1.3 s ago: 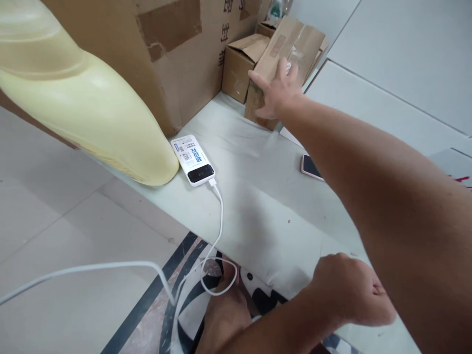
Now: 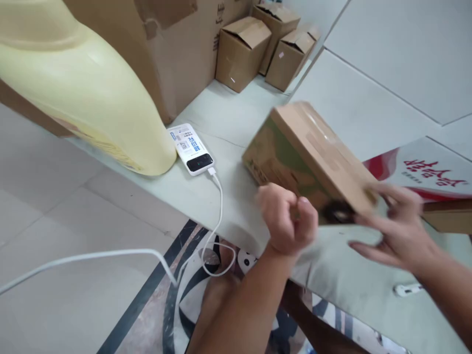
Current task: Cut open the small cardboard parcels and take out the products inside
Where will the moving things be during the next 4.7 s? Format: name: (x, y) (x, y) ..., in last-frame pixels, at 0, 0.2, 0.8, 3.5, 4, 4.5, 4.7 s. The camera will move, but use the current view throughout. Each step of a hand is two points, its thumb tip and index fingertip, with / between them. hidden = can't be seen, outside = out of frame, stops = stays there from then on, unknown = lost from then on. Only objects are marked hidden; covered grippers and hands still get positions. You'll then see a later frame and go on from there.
printed coconut cardboard parcel: (310, 165) (371, 226) (413, 241) outside outside outside (454, 312)
white utility knife: (408, 289) (408, 289) (408, 289) outside outside outside outside
left hand: (302, 202)/(293, 216) (324, 193)/(313, 182) (417, 238)/(401, 202) outside/(467, 304) outside/(462, 300) outside/(440, 280) outside/(426, 280)
right hand: (343, 239)/(342, 215) outside (436, 291)/(412, 260) outside unknown

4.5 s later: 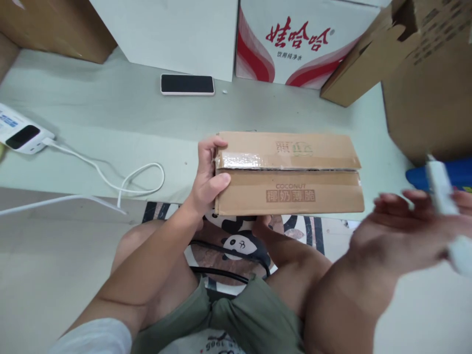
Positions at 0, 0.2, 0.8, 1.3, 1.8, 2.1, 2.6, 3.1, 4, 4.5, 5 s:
printed coconut cardboard parcel: (289, 174) (283, 174) (284, 175) (271, 177) (270, 177) (264, 176) (265, 179) (276, 190) (298, 213) (295, 208) (309, 205)
white utility knife: (446, 206) (374, 196) (367, 201) (369, 199) (362, 196) (351, 193) (311, 162) stops
left hand: (235, 182)/(222, 150) (201, 171)/(193, 155) (212, 151)/(198, 160) (219, 173)/(216, 163) (212, 164)/(219, 148) (215, 168)/(224, 154) (215, 176)/(227, 171) (216, 185)/(230, 175) (217, 242)/(244, 197) (204, 199)/(218, 202) (190, 178)/(205, 183)
right hand: (452, 211)/(421, 192) (369, 190)/(369, 182) (367, 196)/(359, 191) (352, 202)/(358, 193) (349, 198)/(356, 193) (339, 183)/(344, 183) (320, 177)/(317, 174) (314, 216)/(303, 189) (405, 316)/(309, 216) (407, 255)/(323, 234) (344, 252)/(338, 229)

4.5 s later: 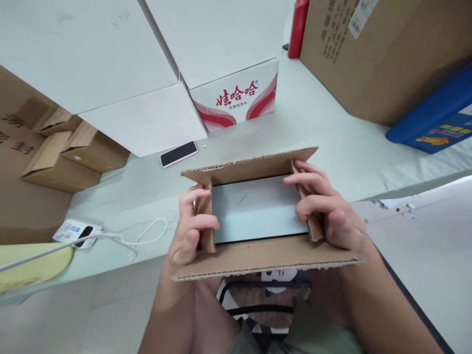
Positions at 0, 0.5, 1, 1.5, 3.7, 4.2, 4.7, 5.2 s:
printed coconut cardboard parcel: (262, 214) (274, 208) (265, 203) (256, 203) (261, 195) (266, 189) (254, 195) (257, 190)
light blue product box: (258, 208) (258, 208) (258, 208) (224, 205) (237, 197) (259, 196) (258, 204) (257, 200)
left hand: (194, 232)/(215, 231) (177, 222)/(190, 221) (298, 218)/(288, 227) (230, 227)/(215, 236) (232, 184)/(228, 187) (261, 190)/(253, 189) (257, 181)/(249, 160) (255, 232)/(272, 169)
right hand: (326, 218)/(295, 226) (299, 234)/(303, 218) (295, 233)/(295, 219) (285, 232)/(286, 219) (279, 222)/(281, 213) (290, 211)/(287, 209) (284, 206)/(269, 211) (292, 203)/(272, 207)

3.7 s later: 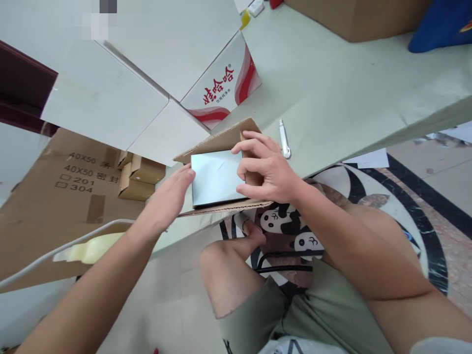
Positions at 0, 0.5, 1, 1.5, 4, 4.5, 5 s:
printed coconut cardboard parcel: (225, 172) (225, 167) (220, 173) (218, 169) (209, 145) stops
light blue product box: (218, 178) (221, 174) (215, 180) (223, 177) hidden (257, 254) (128, 72)
left hand: (194, 170)/(203, 173) (198, 170)/(212, 170) (190, 164)/(190, 151) (227, 201)/(234, 148) unknown
right hand: (232, 190)/(241, 183) (240, 180)/(246, 179) (234, 177)/(232, 183) (237, 173)/(232, 180) unknown

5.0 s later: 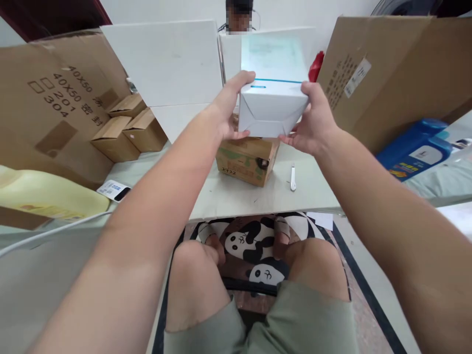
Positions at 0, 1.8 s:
light blue product box: (273, 87) (289, 114)
left hand: (255, 73)/(252, 93) (265, 194)/(256, 195)
right hand: (300, 91)/(285, 103) (293, 127)/(294, 128)

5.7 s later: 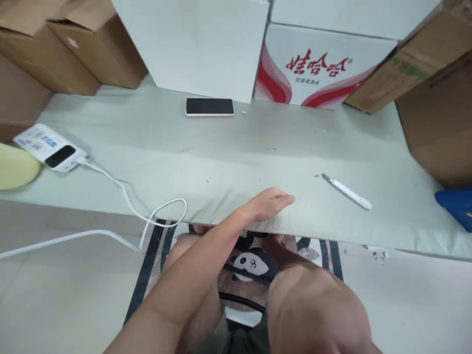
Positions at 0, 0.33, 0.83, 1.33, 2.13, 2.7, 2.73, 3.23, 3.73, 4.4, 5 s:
white utility knife: (348, 193) (348, 193) (348, 193) (348, 193) (348, 193) (348, 193) (348, 193) (338, 184) (370, 197) (364, 221) (351, 277)
plain small cardboard parcel: (100, 44) (100, 44) (100, 44) (99, 47) (236, 181) (249, 186) (254, 187) (275, 200) (292, 209) (287, 211) (291, 210)
left hand: (297, 197)/(277, 204) (274, 180)/(252, 194) (166, 159)/(156, 173) (148, 164)/(130, 176) (161, 167)/(167, 149) (226, 162)/(223, 141) (233, 164)/(227, 145) (253, 204)/(240, 173) (255, 213)/(244, 182) (252, 228)/(251, 197) (248, 218)/(250, 200)

